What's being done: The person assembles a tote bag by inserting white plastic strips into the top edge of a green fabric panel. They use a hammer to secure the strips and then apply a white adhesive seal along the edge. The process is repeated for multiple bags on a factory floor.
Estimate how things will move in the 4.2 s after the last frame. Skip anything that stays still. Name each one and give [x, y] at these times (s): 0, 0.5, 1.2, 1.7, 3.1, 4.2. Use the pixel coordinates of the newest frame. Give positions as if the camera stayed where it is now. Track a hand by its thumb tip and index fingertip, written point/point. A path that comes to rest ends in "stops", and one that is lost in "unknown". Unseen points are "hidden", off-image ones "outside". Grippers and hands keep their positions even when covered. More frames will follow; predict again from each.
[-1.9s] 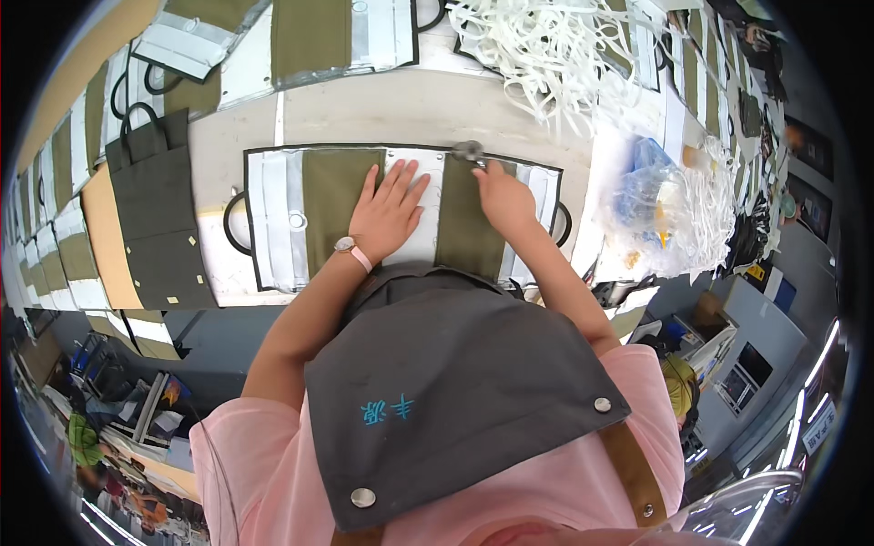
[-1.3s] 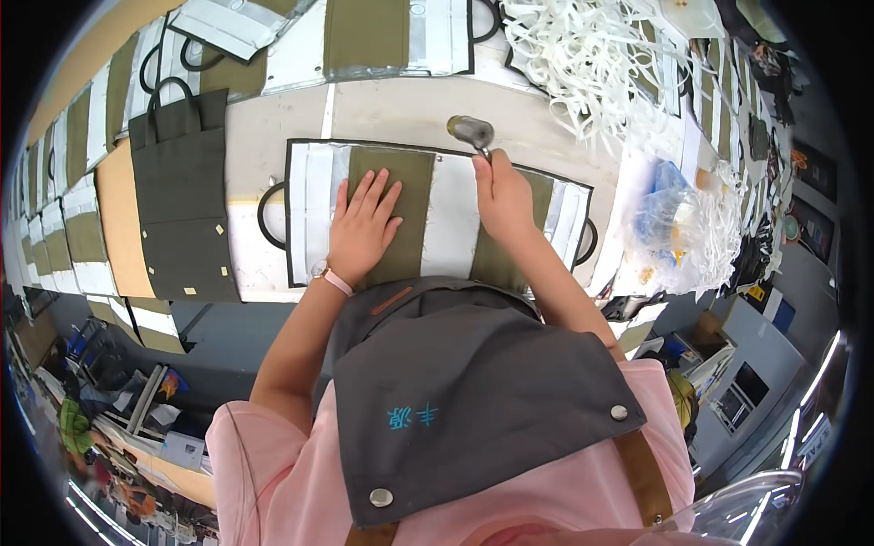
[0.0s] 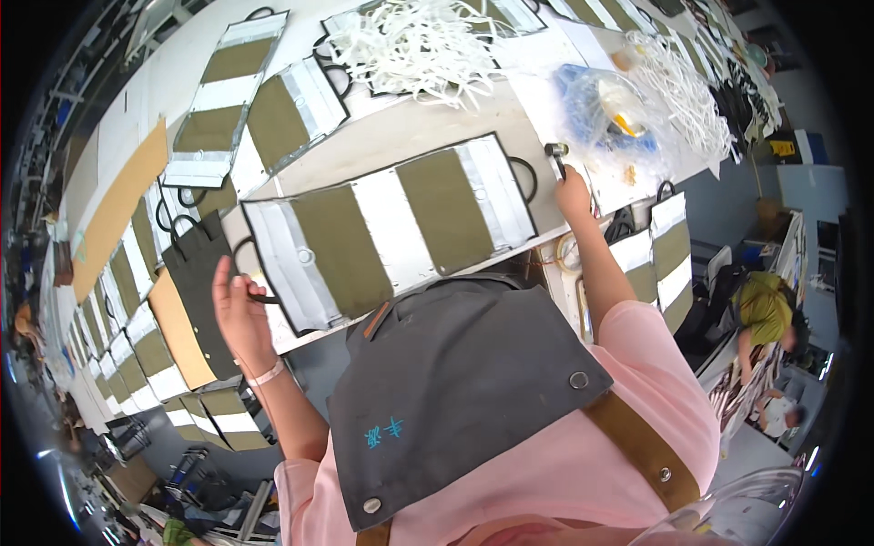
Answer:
right hand: [554, 179]/[559, 167] [503, 184]/[514, 160] [529, 158]/[520, 154] [534, 160]/[531, 149] [446, 167]/[450, 135] [519, 171]/[526, 155]

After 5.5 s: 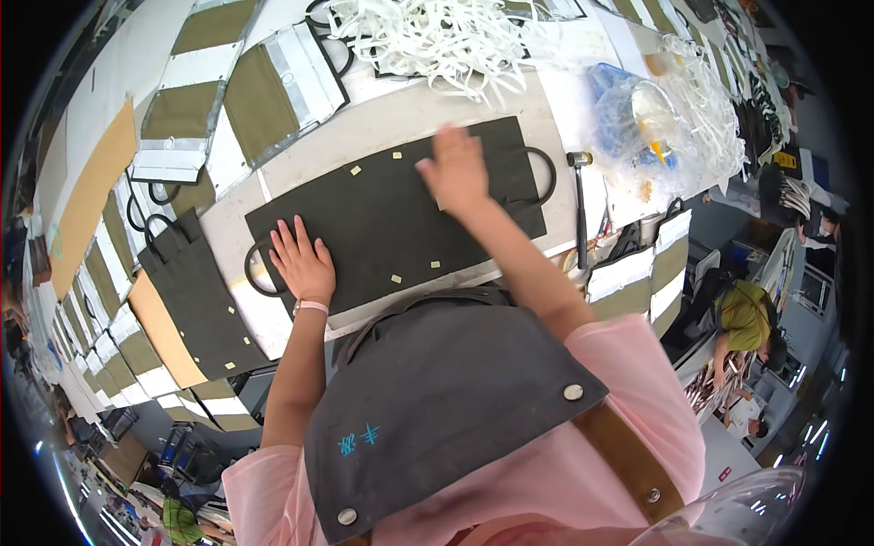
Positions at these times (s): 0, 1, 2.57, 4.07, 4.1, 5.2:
olive and white tote bag panel with black handles: [403, 221] [403, 221] [400, 244] [401, 223] stops
tangled pile of white strips: [430, 38] [430, 38] [430, 38] [430, 38] [430, 38] [436, 19]
right hand: [427, 163]/[445, 132] [488, 135]/[512, 119] [586, 186]/[585, 176] [463, 78]/[466, 81] [461, 81]/[465, 83] [701, 170]/[696, 161]

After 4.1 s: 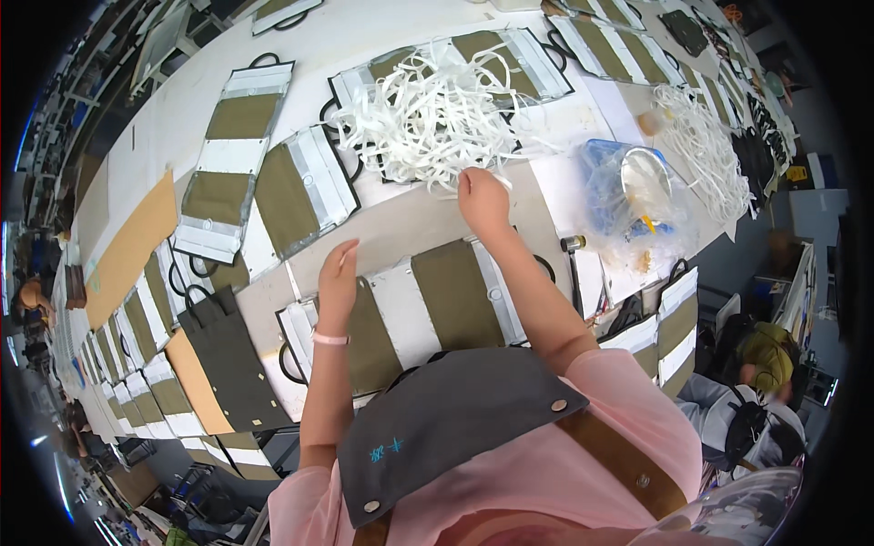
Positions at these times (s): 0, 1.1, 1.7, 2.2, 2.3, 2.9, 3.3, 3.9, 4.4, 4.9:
tangled pile of white strips: [430, 117] [434, 118] [432, 118] [437, 121] [435, 121] [434, 120] [431, 121] [436, 124] [444, 112] [432, 99]
left hand: [352, 249]/[357, 241] [445, 182]/[424, 128] [434, 162]/[425, 135] [445, 144]/[422, 125] [444, 142]/[421, 123] [428, 143]/[423, 132] [422, 168]/[424, 154] [436, 134]/[417, 147] [468, 190]/[464, 160] [453, 147]/[445, 113]
right hand: [457, 181]/[462, 181] [665, 250]/[660, 241] [470, 188]/[476, 182] [574, 191]/[560, 185] [578, 201]/[564, 195] [570, 188]/[555, 190] [498, 163]/[495, 153] [626, 124]/[614, 122] [495, 186]/[483, 158] [504, 149]/[503, 157]

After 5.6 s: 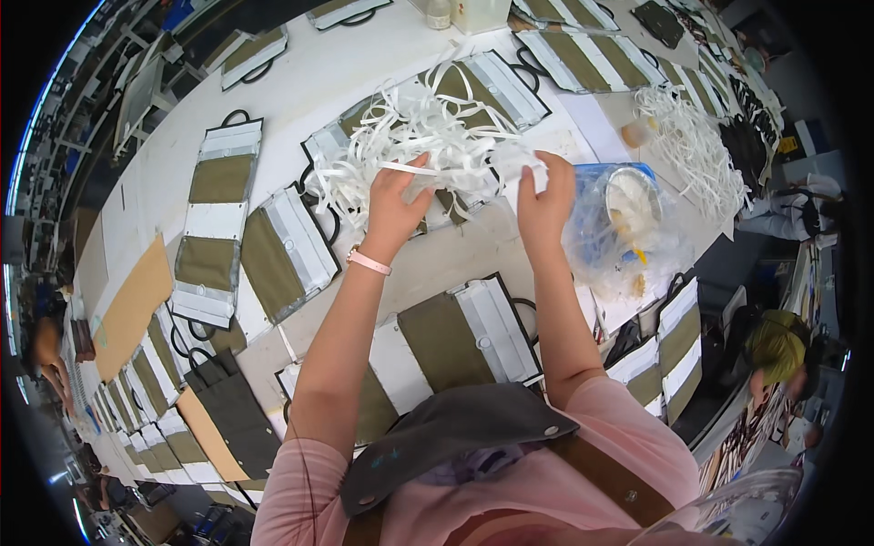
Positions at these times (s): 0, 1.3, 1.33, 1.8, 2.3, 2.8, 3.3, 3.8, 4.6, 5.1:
tangled pile of white strips: [414, 147] [400, 154] [397, 152] [412, 148] [403, 155] [420, 154] [415, 155] [411, 166] [415, 175] [409, 163]
single white strip: hidden hidden hidden hidden hidden [548, 51] [774, 183] [778, 339] [425, 423] [404, 446]
left hand: [428, 193]/[428, 158] [408, 197]/[413, 181] [411, 199]/[416, 182] [444, 205]/[443, 161] [436, 220]/[445, 206] [434, 217]/[439, 192] [433, 216]/[431, 192] [441, 219]/[451, 203] [369, 449]/[384, 449] [392, 463]/[407, 456]
right hand: [519, 172]/[530, 152] [457, 160]/[442, 126] [458, 164]/[442, 135] [525, 121]/[515, 102] [476, 166]/[471, 154] [568, 70]/[559, 70] unknown

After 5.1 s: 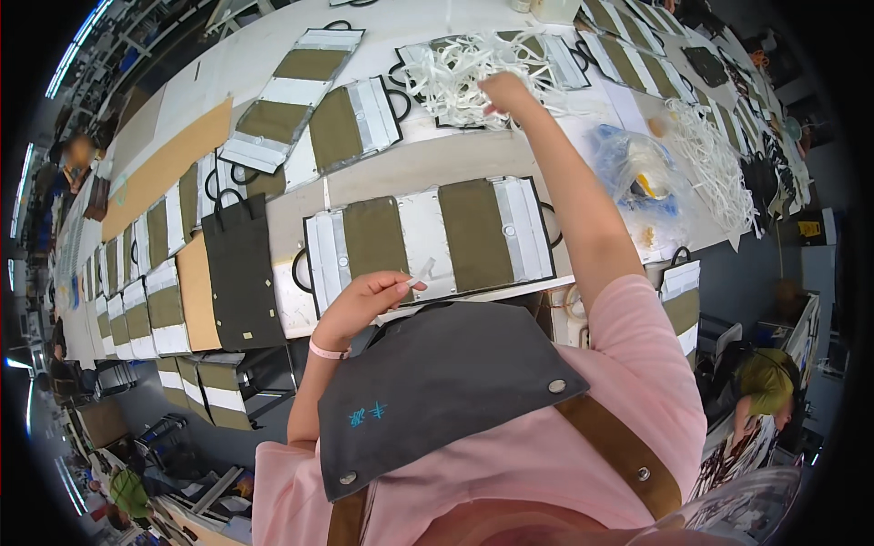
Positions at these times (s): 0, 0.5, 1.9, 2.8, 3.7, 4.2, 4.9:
tangled pile of white strips: [478, 76] [474, 95] stops
single white strip: [423, 270] [399, 257] [406, 215] stops
left hand: [406, 285]/[420, 290] [359, 262]/[361, 271] [324, 226]/[322, 224] [325, 228]/[322, 224] [346, 248]/[333, 228] stops
right hand: [471, 85]/[474, 94] [434, 259]/[441, 272] [345, 223]/[354, 225] [344, 224]/[355, 226] [344, 224]/[353, 226] [343, 224]/[353, 227] [360, 225]/[351, 223]

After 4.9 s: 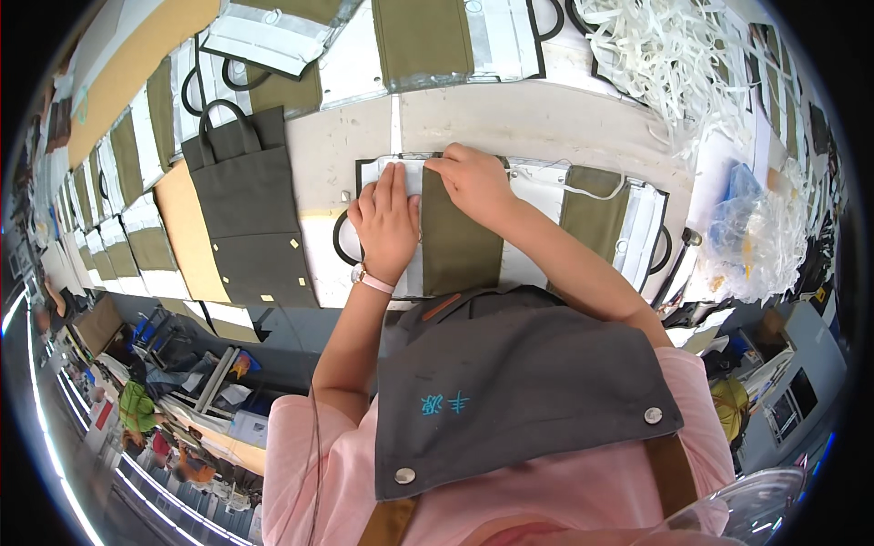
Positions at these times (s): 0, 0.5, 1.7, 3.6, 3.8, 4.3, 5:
left hand: [415, 199]/[399, 166] [429, 198]/[407, 162] [431, 201]/[417, 162] [443, 198]/[423, 158] [443, 197]/[427, 159] [446, 195]/[443, 160] [491, 199]/[475, 155]
right hand: [444, 173]/[430, 166] [442, 173]/[430, 165] [467, 169]/[448, 164] [509, 165]/[519, 172] [508, 163]/[520, 170] [508, 162]/[519, 170] [542, 176]/[548, 182]

